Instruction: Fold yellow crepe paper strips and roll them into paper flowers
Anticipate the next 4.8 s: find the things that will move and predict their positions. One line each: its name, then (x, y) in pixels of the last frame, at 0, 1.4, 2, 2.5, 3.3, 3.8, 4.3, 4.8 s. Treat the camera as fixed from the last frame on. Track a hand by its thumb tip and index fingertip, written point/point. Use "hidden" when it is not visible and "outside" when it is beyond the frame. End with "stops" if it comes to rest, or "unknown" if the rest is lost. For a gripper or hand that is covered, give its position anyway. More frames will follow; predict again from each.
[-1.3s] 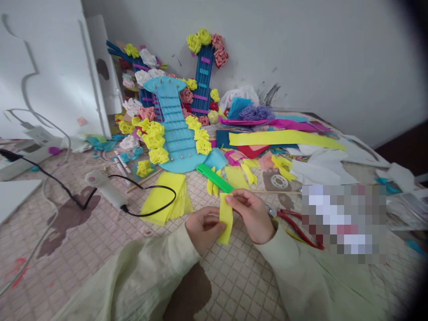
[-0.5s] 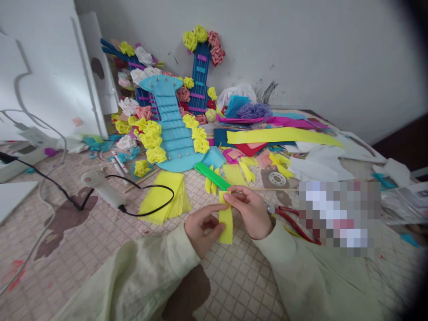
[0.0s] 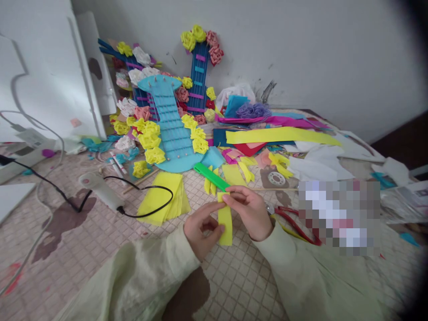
yellow crepe paper strip: (225, 219) (223, 217) (220, 214) (217, 210) (213, 205) (211, 204) stops
left hand: (224, 227)/(226, 205) (221, 225)/(219, 197) (218, 221)/(215, 194) (217, 216)/(210, 191) (214, 211)/(206, 189) (213, 210)/(203, 186) (210, 207)/(203, 186) (210, 207)/(202, 186)
right hand: (224, 197)/(226, 191) (225, 195)/(224, 197) (221, 203)/(221, 205) (218, 211)/(217, 212) (216, 215)/(216, 215) (215, 213)/(213, 219) (214, 215)/(215, 225) (211, 220)/(218, 233)

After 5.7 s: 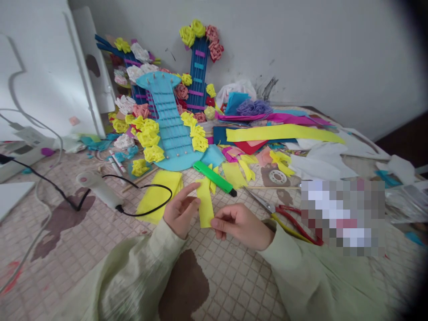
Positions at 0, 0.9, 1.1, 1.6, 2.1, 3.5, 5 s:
yellow crepe paper strip: (205, 203) (207, 219) (207, 212) (208, 214) (209, 210) (211, 212) (214, 235)
left hand: (200, 200)/(199, 185) (210, 212)/(217, 209) (211, 214)/(212, 213) (214, 217)/(219, 209) (215, 215)/(214, 199) (212, 210)/(205, 201) (216, 212)/(214, 223)
right hand: (209, 225)/(216, 233) (220, 209)/(225, 220) (213, 216)/(222, 218) (218, 209)/(218, 211) (217, 207)/(220, 212) (219, 206)/(221, 211) (217, 210)/(217, 212)

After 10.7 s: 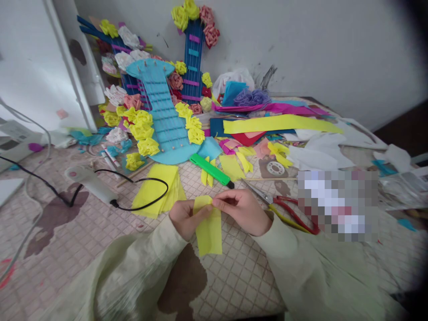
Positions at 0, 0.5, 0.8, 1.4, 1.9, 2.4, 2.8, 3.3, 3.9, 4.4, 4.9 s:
yellow crepe paper strip: (208, 226) (207, 224) (209, 225) (212, 226) (212, 231) (210, 231) (211, 232) (215, 234) (215, 232) (217, 232) (217, 228)
left hand: (214, 206)/(211, 219) (211, 204)/(211, 210) (212, 204)/(211, 210) (209, 204)/(209, 204) (212, 205)/(209, 199) (213, 206)/(210, 200) (215, 209)/(210, 201) (214, 208)/(211, 202) (214, 209)/(210, 201) (215, 211)/(211, 200) (210, 204)/(205, 196)

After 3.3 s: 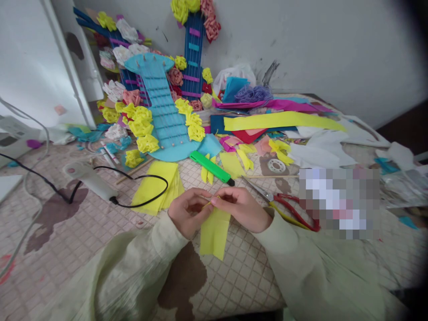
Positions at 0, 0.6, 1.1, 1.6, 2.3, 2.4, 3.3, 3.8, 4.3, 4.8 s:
yellow crepe paper strip: (215, 231) (215, 229) (217, 229) (217, 225) (217, 203) (213, 210) (207, 213) (205, 217) (206, 218) (208, 221)
left hand: (214, 205)/(211, 199) (214, 206)/(210, 198) (215, 209)/(211, 197) (210, 202)/(205, 193) (208, 205)/(210, 206) (207, 203)/(210, 201) (208, 198)/(204, 203) (211, 198)/(207, 202) (214, 202)/(210, 204) (217, 206)/(214, 209)
right hand: (211, 201)/(213, 205) (211, 200)/(211, 204) (211, 201)/(212, 205) (214, 197)/(215, 200) (215, 202)/(214, 179) (216, 202)/(212, 194) (214, 199)/(215, 198) (217, 201)/(214, 200) (215, 199)/(211, 193) (213, 198)/(211, 198)

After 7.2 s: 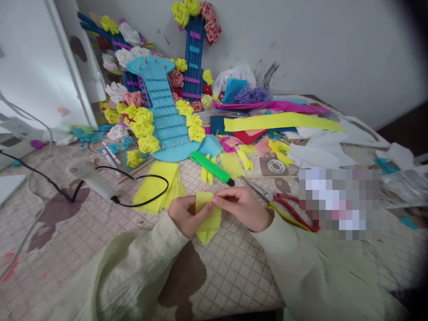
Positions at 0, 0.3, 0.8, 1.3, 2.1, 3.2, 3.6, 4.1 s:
yellow crepe paper strip: (208, 219) (209, 220) (211, 219) (212, 224) (212, 226) (214, 225) (213, 222) (218, 212)
left hand: (213, 204)/(211, 208) (205, 200)/(202, 197) (208, 201)/(209, 199) (213, 205)/(210, 197) (212, 204)/(209, 198) (213, 204)/(209, 196) (210, 202)/(207, 194) (213, 201)/(210, 197)
right hand: (213, 200)/(210, 202) (213, 198)/(211, 201) (213, 199)/(212, 201) (212, 199)/(212, 202) (211, 200)/(212, 204) (212, 199)/(212, 204) (212, 201)/(212, 205) (219, 189)/(219, 192)

